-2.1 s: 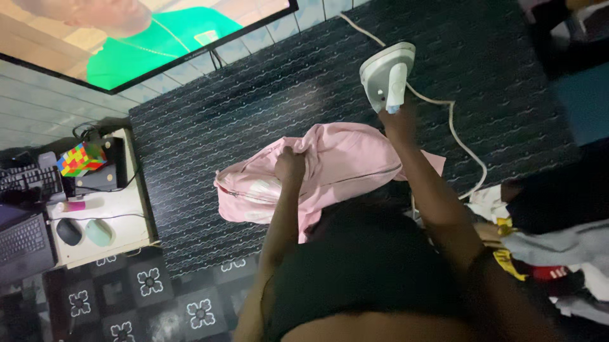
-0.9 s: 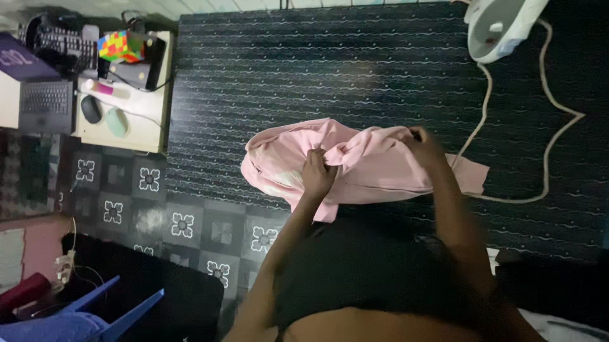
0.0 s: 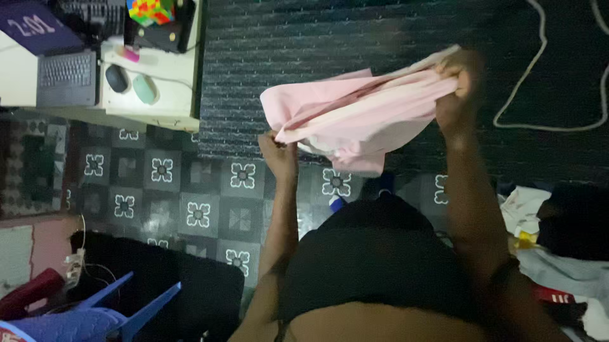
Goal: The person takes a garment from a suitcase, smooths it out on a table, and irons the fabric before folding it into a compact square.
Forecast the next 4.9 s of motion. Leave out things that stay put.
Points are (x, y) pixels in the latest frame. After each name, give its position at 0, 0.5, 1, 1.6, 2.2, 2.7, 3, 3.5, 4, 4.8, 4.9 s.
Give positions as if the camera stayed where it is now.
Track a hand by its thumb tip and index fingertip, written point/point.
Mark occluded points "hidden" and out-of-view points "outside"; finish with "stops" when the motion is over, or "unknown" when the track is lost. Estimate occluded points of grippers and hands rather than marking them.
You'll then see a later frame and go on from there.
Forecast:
pink zip-up hoodie: (357, 114) (374, 121) (354, 166) (353, 261) (370, 285) (342, 233) (366, 97) (348, 106) (359, 70) (360, 58) (359, 57)
left hand: (293, 133)/(280, 135) (309, 139)/(302, 123) (262, 153)/(261, 143) (248, 273)/(229, 280) (294, 280)/(285, 273) (196, 231)/(194, 231) (279, 57)/(267, 32) (303, 93)/(285, 75) (310, 49)/(292, 30) (331, 91)/(313, 68) (336, 100)/(319, 78)
right hand: (439, 74)/(443, 77) (456, 145)/(458, 140) (461, 190)/(473, 183) (507, 262)/(507, 257) (478, 283)/(481, 277) (470, 242)/(472, 232) (515, 97)/(544, 87) (418, 103)/(446, 86) (430, 59)/(459, 40) (448, 86)/(480, 74) (448, 92)/(479, 89)

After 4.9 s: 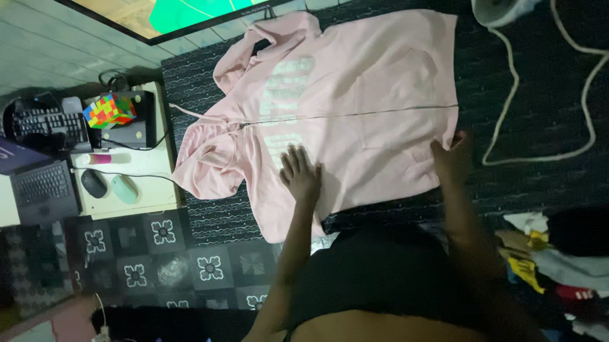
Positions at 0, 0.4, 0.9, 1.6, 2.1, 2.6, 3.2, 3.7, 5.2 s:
pink zip-up hoodie: (333, 119) (335, 130) (342, 129) (331, 125) stops
white corded clothes iron: (501, 10) (501, 10) (501, 10) outside outside (411, 161) (374, 185) (365, 184) (359, 182)
left hand: (320, 164)/(297, 147) (319, 165)/(299, 148) (367, 172)/(350, 150) (523, 30)/outside (548, 26)/(530, 16) (422, 167)/(410, 175) (381, 177)/(359, 172) (367, 177)/(347, 165) (358, 175)/(339, 164)
right hand: (431, 141)/(461, 131) (445, 176)/(454, 168) (405, 168)/(416, 139) (508, 110)/(504, 95) (556, 88)/(555, 87) (442, 165)/(448, 142) (409, 182)/(417, 157) (410, 178)/(417, 154) (390, 171)/(398, 149)

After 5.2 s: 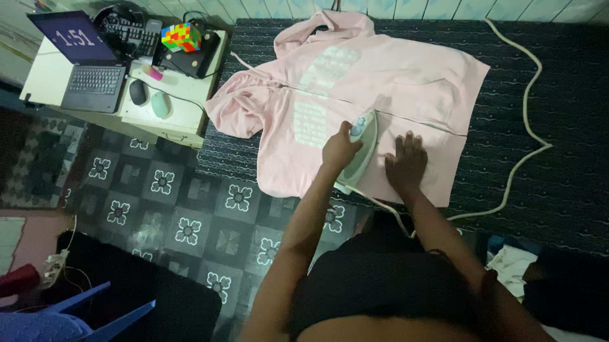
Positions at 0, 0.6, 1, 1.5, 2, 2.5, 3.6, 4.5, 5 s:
white corded clothes iron: (358, 150) (338, 144) (329, 144) (329, 143) (327, 141) (332, 143) (346, 139) (356, 136) (357, 131)
left hand: (360, 141)/(347, 127) (338, 137)/(327, 122) (328, 138)/(319, 124) (328, 135)/(317, 123) (328, 133)/(315, 122) (335, 134)/(322, 118) (346, 131)/(336, 115) (354, 129)/(346, 111) (355, 124)/(343, 108)
right hand: (388, 156)/(401, 137) (389, 157)/(401, 138) (389, 157)/(400, 138) (389, 157)/(401, 137) (390, 156)/(401, 138) (389, 157)/(401, 136) (390, 156)/(402, 136) (392, 160)/(404, 137) (416, 122)/(424, 107)

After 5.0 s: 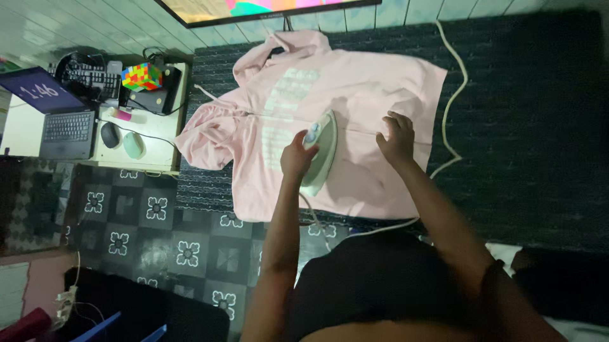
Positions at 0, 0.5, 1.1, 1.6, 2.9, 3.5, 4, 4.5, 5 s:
white corded clothes iron: (321, 152) (360, 118) (351, 106) (331, 97) (312, 99) (270, 103) (290, 104) (415, 110) (504, 112)
left hand: (317, 146)/(305, 131) (359, 115)/(349, 95) (349, 97)/(341, 79) (329, 90)/(318, 75) (307, 91)/(296, 76) (263, 97)/(252, 92) (277, 92)/(283, 107) (396, 99)/(407, 105) (476, 144)/(485, 132)
right hand: (379, 135)/(384, 119) (388, 123)/(411, 92) (388, 124)/(400, 96) (389, 123)/(400, 95) (388, 121)/(400, 94) (389, 121)/(399, 94) (402, 130)/(418, 112) (486, 168)/(493, 147) (527, 186)/(544, 165)

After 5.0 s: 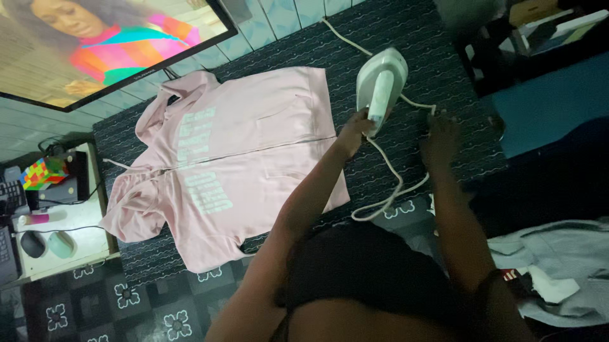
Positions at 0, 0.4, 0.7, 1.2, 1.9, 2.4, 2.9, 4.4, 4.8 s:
pink zip-up hoodie: (230, 157) (230, 157) (230, 157) (229, 161) (229, 168) (226, 184) (230, 161) (214, 167) (215, 165)
white corded clothes iron: (382, 87) (382, 94) (376, 100) stops
left hand: (371, 122)/(376, 109) (371, 133)/(371, 117) (326, 159)/(321, 144) (233, 232)/(220, 228) (209, 255)/(207, 257) (183, 271)/(187, 261) (156, 187)/(163, 183) (200, 216)/(197, 211) (225, 198)/(236, 195)
right hand: (430, 139)/(433, 117) (380, 145)/(389, 127) (372, 152)/(390, 127) (341, 178)/(354, 156) (336, 198)/(345, 187) (346, 195)/(359, 186) (350, 148)/(345, 149) (230, 223)/(235, 217) (239, 222)/(243, 196)

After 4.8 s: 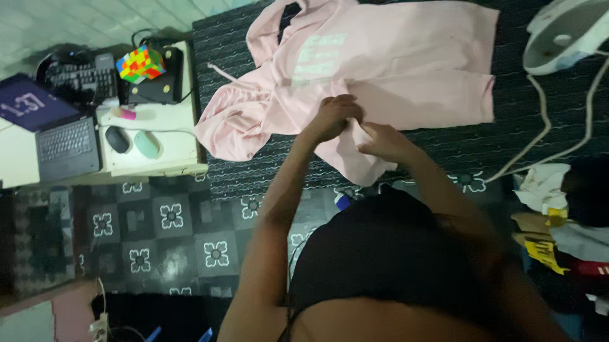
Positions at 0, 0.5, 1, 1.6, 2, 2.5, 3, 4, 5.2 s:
pink zip-up hoodie: (352, 78) (359, 78) (356, 72) (352, 68) (354, 68) (347, 66) (343, 67) (354, 88) (354, 88)
white corded clothes iron: (566, 36) (566, 36) (566, 36) (566, 36) (566, 36) (566, 36) (566, 36) (566, 36) (593, 16)
left hand: (345, 122)/(360, 119) (341, 100)/(341, 92) (337, 80)/(334, 77) (331, 72)/(329, 59) (312, 103)/(301, 91) (298, 105)/(295, 104) (330, 99)/(325, 84) (332, 120)/(311, 103) (573, 71)/(553, 48)
right hand: (358, 149)/(363, 124) (445, 122)/(442, 109) (450, 87)/(461, 76) (461, 97)/(477, 77) (382, 83)/(386, 65) (334, 73)/(341, 70) (344, 87)/(348, 60) (428, 124)/(448, 95) (541, 97)/(536, 95)

